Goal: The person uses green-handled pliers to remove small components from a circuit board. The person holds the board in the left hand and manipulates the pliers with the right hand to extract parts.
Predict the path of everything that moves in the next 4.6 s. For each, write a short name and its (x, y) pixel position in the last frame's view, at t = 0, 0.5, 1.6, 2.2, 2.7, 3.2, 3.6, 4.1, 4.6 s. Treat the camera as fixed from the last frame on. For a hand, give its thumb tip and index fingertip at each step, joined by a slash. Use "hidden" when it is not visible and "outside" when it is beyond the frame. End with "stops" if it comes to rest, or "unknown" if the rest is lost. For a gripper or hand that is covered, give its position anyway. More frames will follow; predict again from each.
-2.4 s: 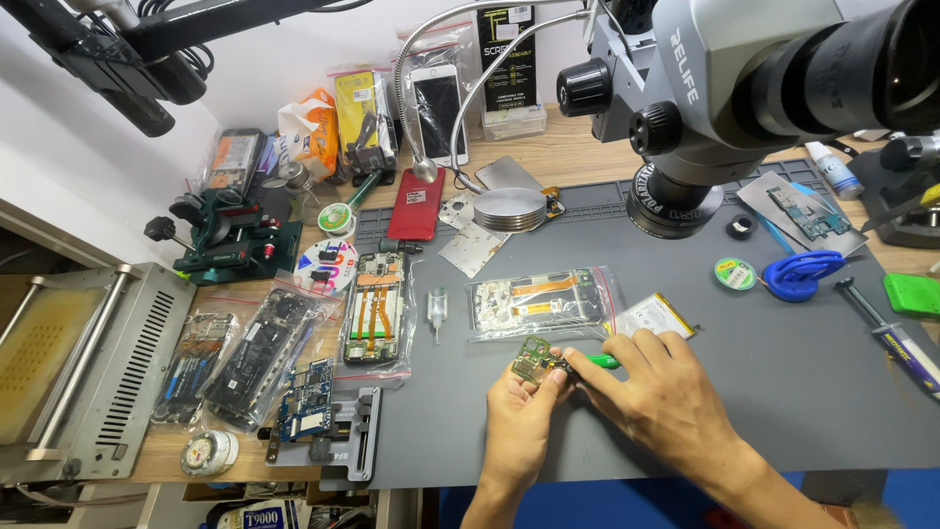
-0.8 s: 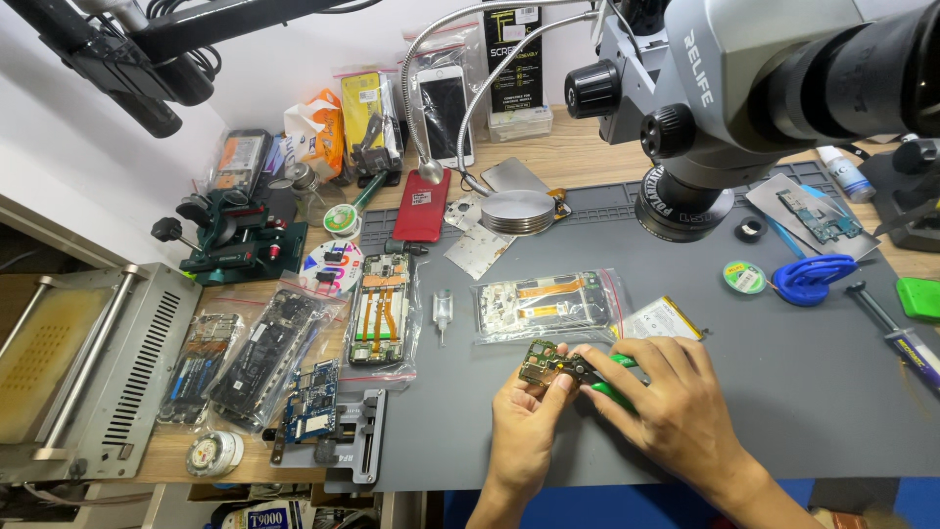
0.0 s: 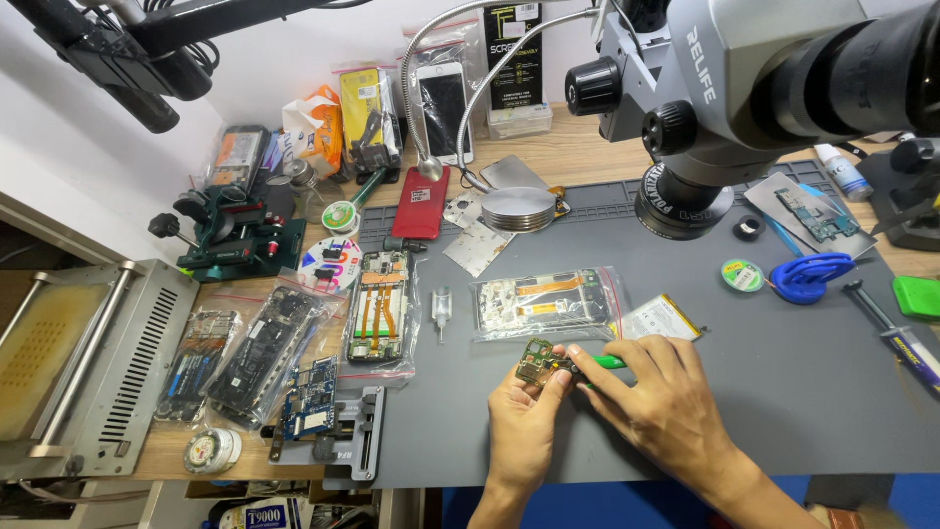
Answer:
right hand: (583, 382)/(572, 350) (583, 379)/(572, 352) (581, 385)/(574, 348) (591, 394)/(605, 355) (592, 395)/(609, 375) stops

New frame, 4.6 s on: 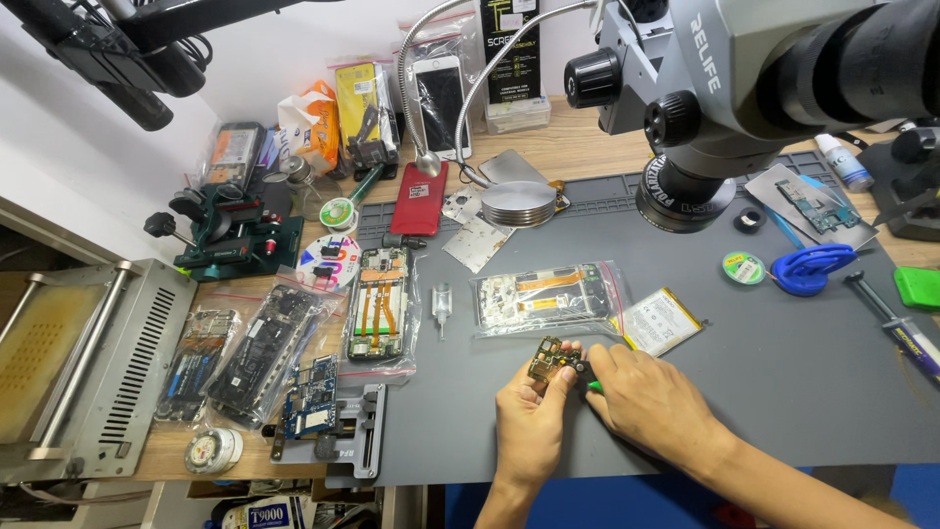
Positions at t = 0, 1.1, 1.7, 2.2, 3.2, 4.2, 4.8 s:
small green circuit board: (554, 360) (555, 365) (558, 361) (572, 367) (568, 364) (562, 367) (565, 360)
green-handled pliers: (599, 381) (699, 358) (710, 388) (623, 414) (619, 396) (614, 401) (625, 427)
left hand: (571, 368)/(572, 344) (563, 369)/(565, 350) (549, 361)/(561, 347) (566, 371)/(583, 361) (563, 369)/(577, 352) (556, 367)/(574, 360) (553, 360)/(566, 350)
right hand: (590, 397)/(609, 376) (672, 372)/(691, 353) (688, 397)/(667, 374) (605, 406)/(599, 432) (597, 403)/(623, 421) (590, 408)/(620, 434) (615, 414)/(603, 438)

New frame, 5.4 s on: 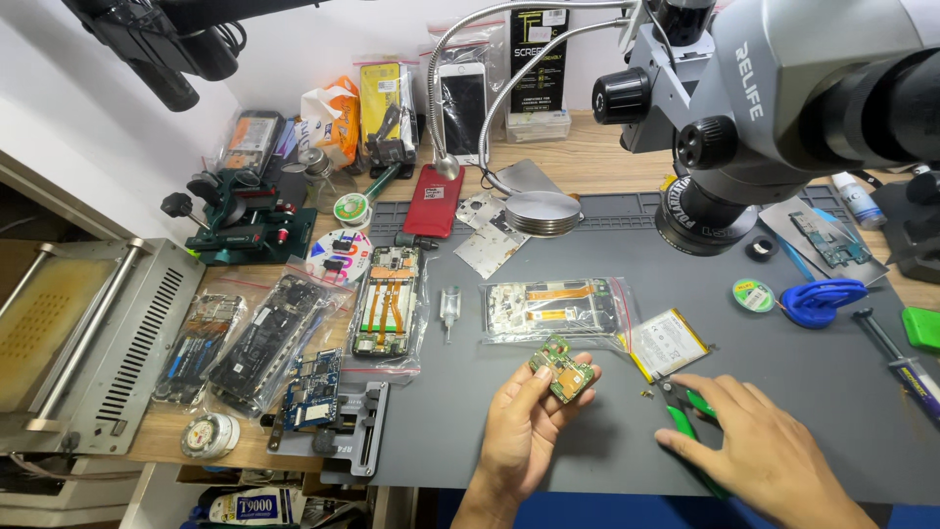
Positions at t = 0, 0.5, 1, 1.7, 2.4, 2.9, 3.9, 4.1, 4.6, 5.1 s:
green-handled pliers: (689, 417) (728, 403) (694, 388) (649, 391) (620, 388) stops
left hand: (549, 373)/(565, 357) (554, 373)/(569, 347) (552, 373)/(568, 350) (559, 374)/(571, 348) (581, 383)/(581, 357) (579, 384)/(582, 363) (577, 383)/(580, 363) (578, 384)/(579, 364) (577, 384)/(583, 365) (576, 384)/(577, 358)
right hand: (663, 436)/(676, 386) (715, 424)/(708, 366) (702, 410)/(663, 350) (639, 410)/(674, 407) (618, 406)/(625, 370) (611, 401)/(608, 360) (612, 397)/(608, 362) (612, 397)/(610, 366) (614, 398)/(611, 371) (612, 406)/(608, 365)

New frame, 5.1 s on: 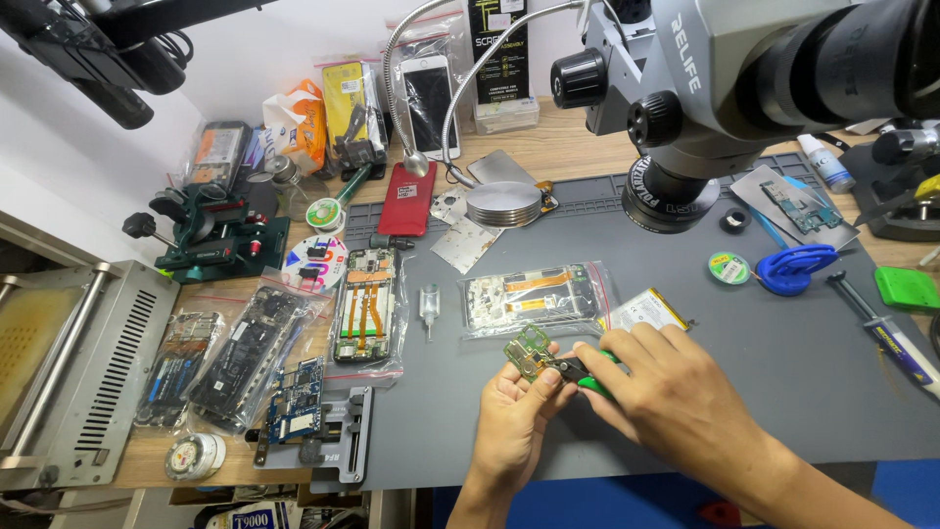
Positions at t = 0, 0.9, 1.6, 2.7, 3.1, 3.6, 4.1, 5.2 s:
small green circuit board: (533, 354) (533, 356) (543, 362) (542, 360) (543, 358) (548, 357) (570, 377) (578, 379)
green-handled pliers: (595, 373) (594, 363) (598, 356) (599, 364) (602, 362) (606, 375) (626, 391) (647, 392)
left hand: (555, 372)/(556, 346) (558, 372)/(554, 341) (570, 377)/(569, 357) (566, 373)/(566, 352) (567, 373)/(565, 347) (564, 374)/(566, 340) (582, 403)/(553, 328) (587, 404)/(570, 336)
right hand: (590, 391)/(583, 351) (580, 384)/(563, 347) (604, 375)/(574, 351) (610, 374)/(572, 351) (592, 381)/(576, 350) (590, 387)/(598, 349) (610, 402)/(614, 382) (626, 412)/(630, 387)

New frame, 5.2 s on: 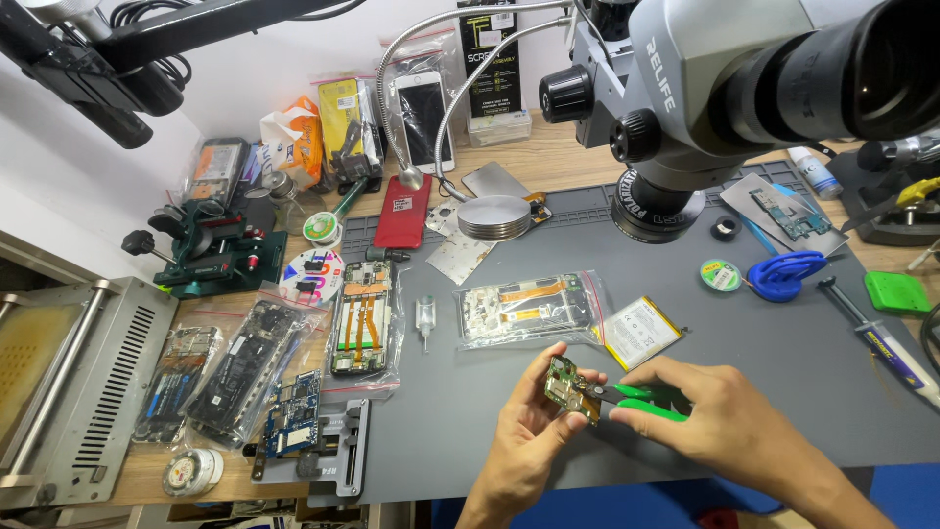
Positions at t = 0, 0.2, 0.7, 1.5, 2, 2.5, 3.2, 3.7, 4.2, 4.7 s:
small green circuit board: (571, 389) (570, 390) (556, 379) (561, 387) (563, 390) (561, 390) (564, 382) (553, 380) (553, 377) (549, 373)
green-handled pliers: (640, 401) (643, 403) (652, 403) (622, 405) (624, 408) (616, 415) (638, 409) (670, 409) (624, 395) (609, 387)
left hand: (581, 414)/(564, 346) (579, 414)/(562, 345) (542, 396)/(545, 339) (564, 412)/(558, 351) (569, 418)/(562, 354) (582, 418)/(557, 363) (566, 407)/(559, 347) (553, 398)/(540, 342) (560, 395)/(542, 338) (563, 391)/(566, 355)
right hand: (620, 422)/(624, 396) (625, 434)/(618, 386) (639, 426)/(633, 379) (609, 423)/(602, 376) (619, 422)/(604, 383) (606, 412)/(615, 388) (631, 428)/(618, 379) (666, 424)/(661, 376) (624, 413)/(599, 366) (606, 402)/(578, 363)

